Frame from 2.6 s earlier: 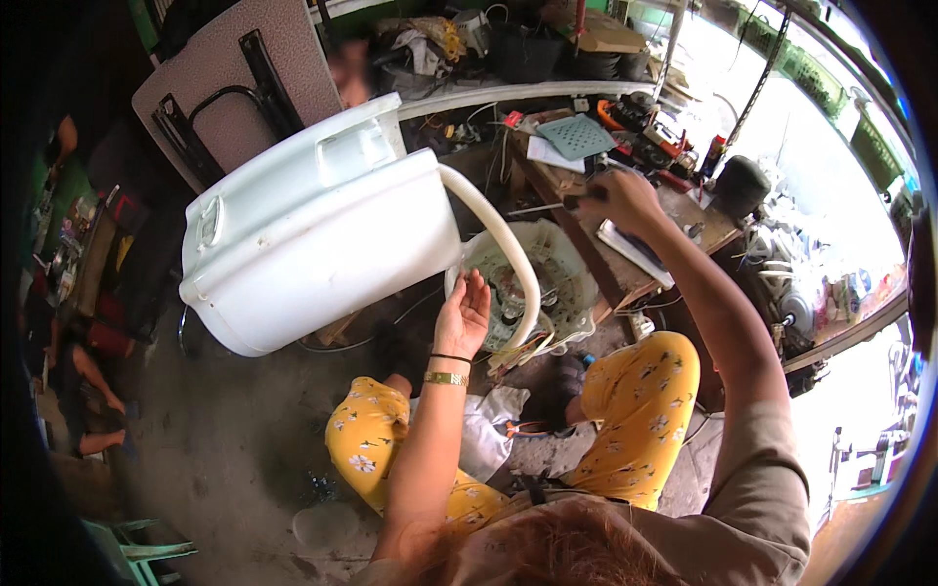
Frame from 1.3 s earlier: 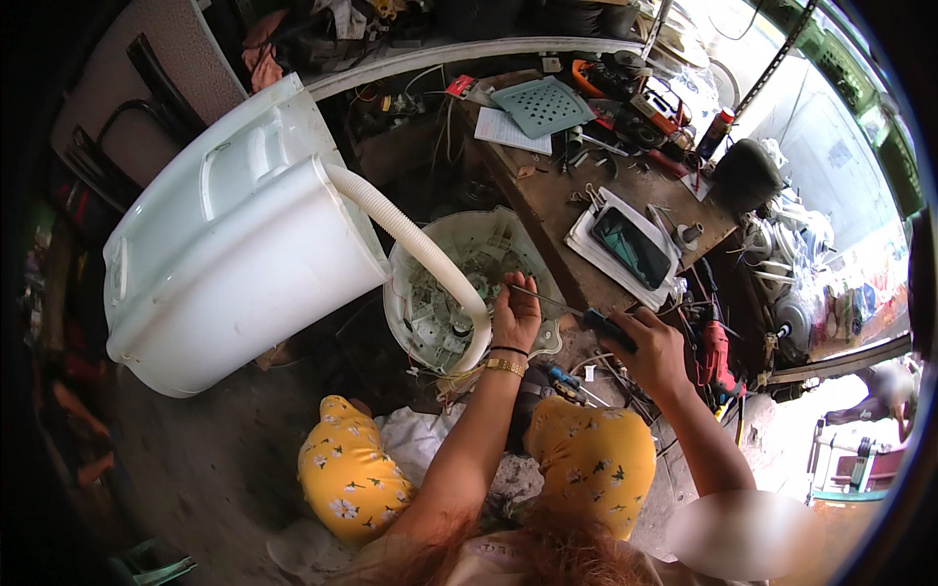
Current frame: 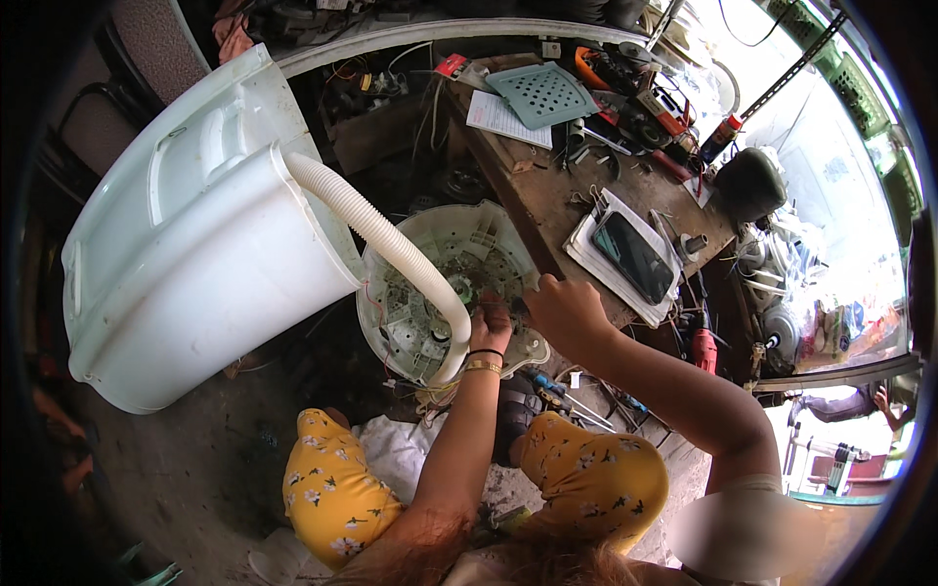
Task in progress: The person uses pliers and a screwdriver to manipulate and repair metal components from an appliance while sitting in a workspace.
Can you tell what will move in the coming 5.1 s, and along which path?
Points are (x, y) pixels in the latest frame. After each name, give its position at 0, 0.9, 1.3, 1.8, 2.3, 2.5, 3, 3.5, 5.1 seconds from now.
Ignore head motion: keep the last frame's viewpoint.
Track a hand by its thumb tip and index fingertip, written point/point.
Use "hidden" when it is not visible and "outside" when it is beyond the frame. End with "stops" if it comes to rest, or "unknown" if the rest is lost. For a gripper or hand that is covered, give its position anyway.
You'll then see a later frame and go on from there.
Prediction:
dark-handled screwdriver: (519, 306) (485, 286) hidden hidden hidden hidden hidden hidden hidden
left hand: (480, 301)/(483, 289) (490, 310)/(493, 301) (538, 343)/(546, 336) (407, 389)/(427, 355) (326, 351)/(336, 322) (325, 350)/(335, 319) (471, 328)/(486, 325) (489, 282)/(512, 265) (496, 274)/(518, 263)
right hand: (533, 324)/(543, 306) (499, 288)/(486, 268) (487, 265)/(479, 246) (497, 263)/(491, 239) (475, 261)/(473, 237) (474, 258)/(470, 231) (487, 269)/(476, 235) (517, 271)/(511, 249) (508, 282)/(508, 260)

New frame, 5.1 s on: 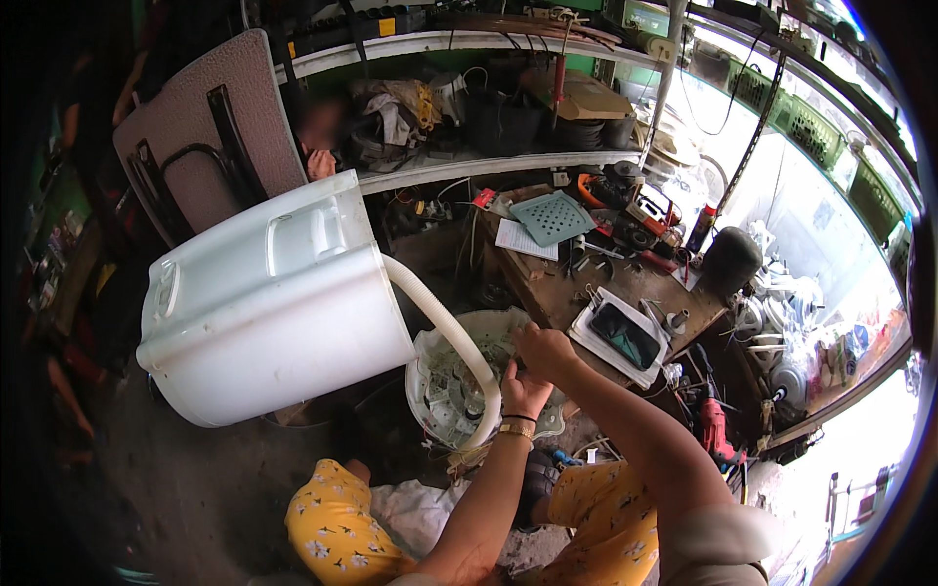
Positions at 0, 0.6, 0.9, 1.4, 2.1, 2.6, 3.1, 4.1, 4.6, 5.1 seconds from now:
dark-handled screwdriver: hidden hidden hidden hidden hidden (663, 489) (631, 504) hidden hidden hidden
left hand: (514, 355)/(532, 346) (489, 390)/(494, 384) (273, 87)/(246, 47) (241, 119)/(229, 89) outside/(594, 568) (453, 533)/(453, 495) (375, 499)/(370, 475) (228, 269)/(205, 214) (355, 431)/(359, 386) (366, 457)/(360, 421)
right hand: (523, 360)/(523, 342) (501, 365)/(511, 355) (517, 375)/(514, 361) (516, 365)/(517, 359) (534, 354)/(534, 341) (654, 498)/(670, 479) (634, 522)/(652, 506) (502, 484)/(496, 465) (491, 457)/(489, 436) (459, 480)/(460, 454)

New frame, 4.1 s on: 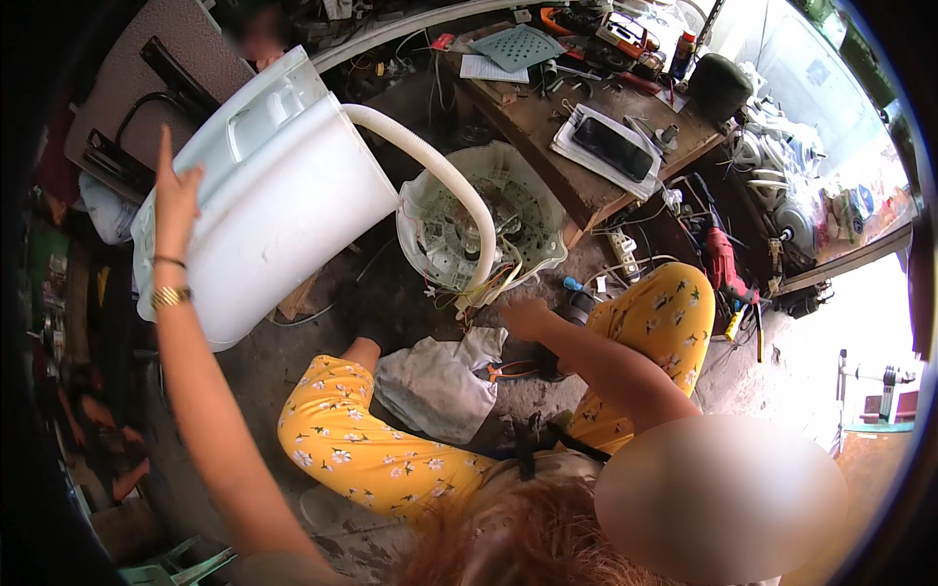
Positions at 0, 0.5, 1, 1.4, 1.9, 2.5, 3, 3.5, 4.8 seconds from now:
round white plastic washer base: (481, 223) (481, 223) (481, 223) (480, 218) (480, 220) (479, 221) (458, 258) stops
left hand: (198, 164)/(166, 128) (338, 265)/(336, 218) (367, 312)/(356, 278) (376, 316)/(366, 282) (410, 313)/(406, 285) (446, 301)/(447, 295) (423, 343)/(425, 337) (421, 329)/(422, 304) (439, 361)/(430, 349)
right hand: (515, 327)/(505, 308) (499, 300)/(494, 277) (471, 330)/(468, 301) (499, 296)/(496, 282) (496, 305)/(489, 289) (489, 309)/(487, 304) (472, 348)/(466, 342) (491, 353)/(481, 337) (533, 321)/(534, 294)

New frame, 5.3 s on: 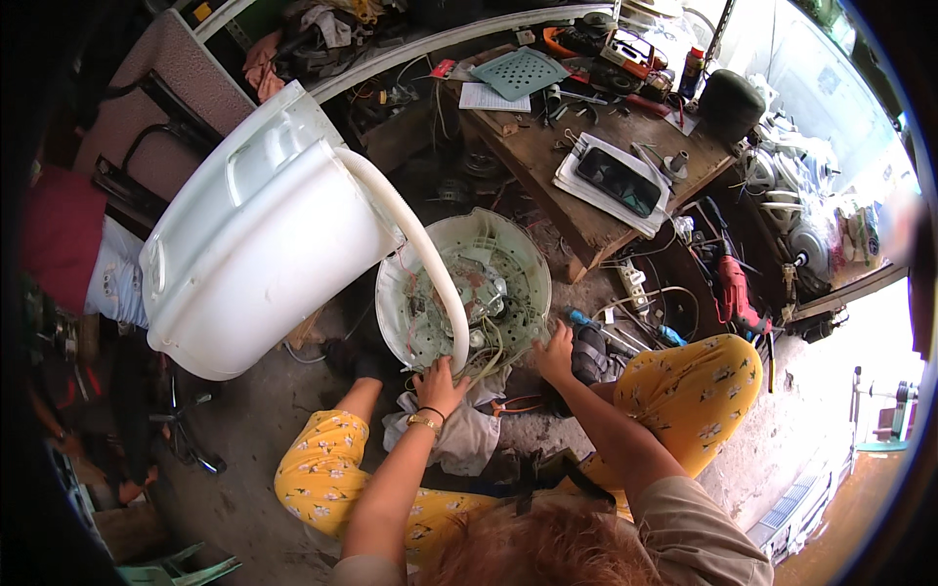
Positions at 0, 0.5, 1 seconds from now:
left hand: (466, 380)/(449, 360) (436, 378)/(427, 358) (466, 450)/(451, 446)
right hand: (533, 341)/(557, 318) (543, 311)/(548, 308) (544, 311)/(547, 309)

